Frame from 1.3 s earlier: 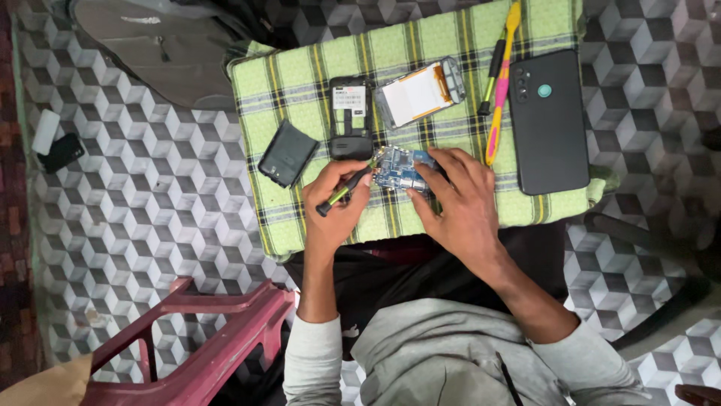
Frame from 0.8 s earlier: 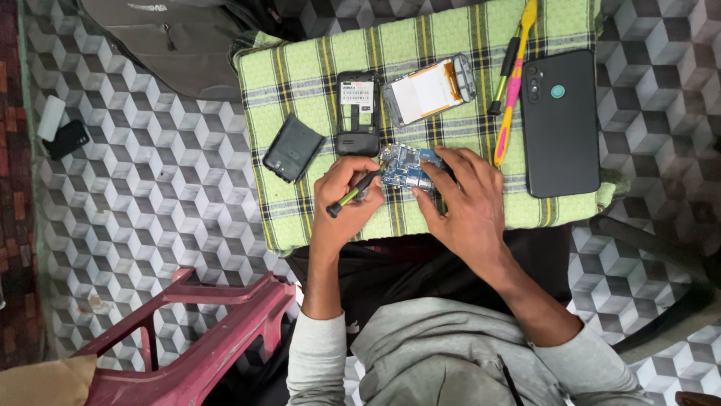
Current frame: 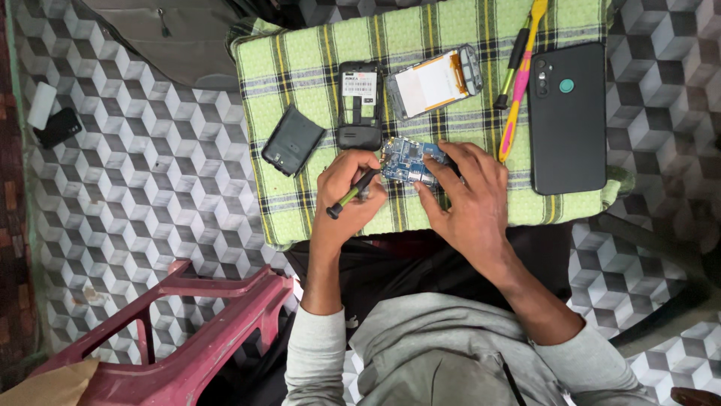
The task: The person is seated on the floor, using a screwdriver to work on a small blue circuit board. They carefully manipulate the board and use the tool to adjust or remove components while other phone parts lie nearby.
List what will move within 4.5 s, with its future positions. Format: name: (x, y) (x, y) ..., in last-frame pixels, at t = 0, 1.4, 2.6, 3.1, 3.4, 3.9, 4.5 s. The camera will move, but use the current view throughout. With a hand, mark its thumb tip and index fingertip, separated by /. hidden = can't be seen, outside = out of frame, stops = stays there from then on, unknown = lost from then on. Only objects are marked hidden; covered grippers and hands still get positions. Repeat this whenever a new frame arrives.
black and green screwdriver: (354, 193) (355, 199) (343, 196) (338, 190) (336, 185) (334, 190) (337, 184)
left hand: (374, 179)/(372, 164) (378, 185)/(375, 172) (368, 183)/(368, 173) (362, 176)/(362, 170) (361, 172)/(362, 167) stops

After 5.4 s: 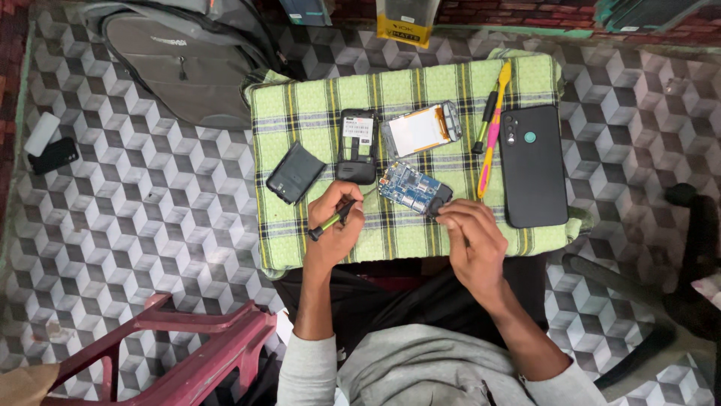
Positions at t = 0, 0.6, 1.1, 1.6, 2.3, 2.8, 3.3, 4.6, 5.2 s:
black and green screwdriver: (337, 217) (338, 218) (356, 230) (355, 237) stops
left hand: (359, 205)/(357, 199) (359, 206)/(358, 200) (377, 216)/(372, 203) (375, 222)/(369, 212) (374, 221)/(368, 213) (375, 219)/(368, 211) (376, 219)/(369, 209) (378, 221)/(370, 211) (381, 224)/(374, 213)
right hand: (445, 216)/(445, 216) (433, 222)/(438, 188) (430, 222)/(437, 189) (428, 224)/(435, 192) stops

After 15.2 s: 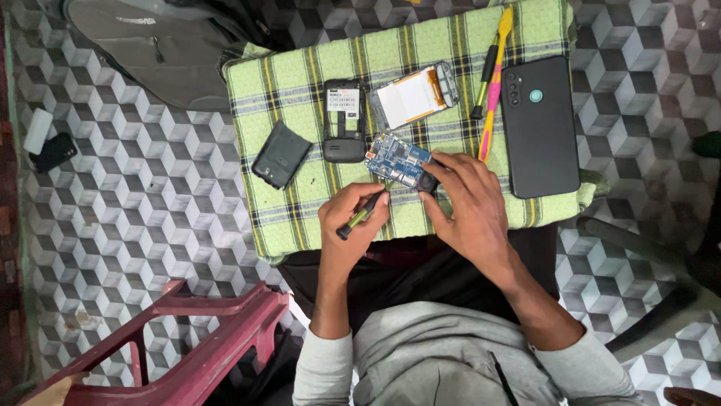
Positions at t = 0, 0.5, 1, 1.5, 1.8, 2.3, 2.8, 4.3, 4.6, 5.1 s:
black and green screwdriver: (362, 213) (363, 218) (366, 221) (369, 222) (371, 223) (374, 226) stops
left hand: (388, 198)/(379, 186) (387, 201)/(379, 189) (389, 203)/(382, 190) (390, 205)/(384, 190) (393, 205)/(387, 192) (396, 207)/(391, 195) (399, 210)/(393, 198) (395, 203)/(388, 189) (401, 208)/(397, 193) (402, 206)/(400, 191)

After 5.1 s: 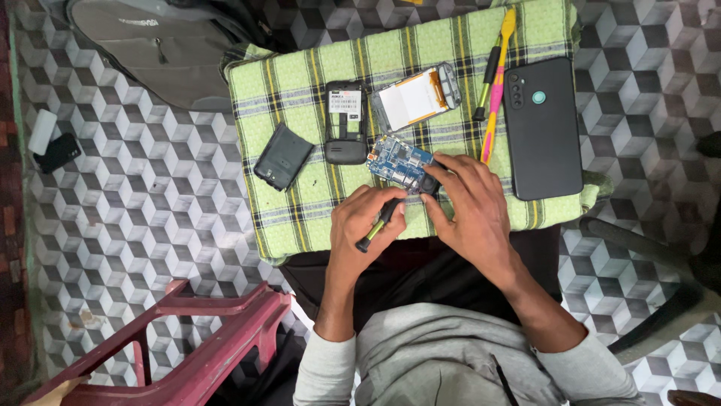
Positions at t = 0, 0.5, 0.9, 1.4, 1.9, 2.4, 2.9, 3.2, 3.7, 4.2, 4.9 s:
left hand: (402, 206)/(401, 192) (397, 204)/(394, 187) (404, 202)/(401, 186) (404, 203)/(400, 184) (404, 205)/(394, 190) (406, 207)/(400, 191) (405, 206)/(399, 189) (407, 207)/(401, 191) (391, 202)/(382, 189) (386, 201)/(376, 185) (390, 199)/(382, 179)

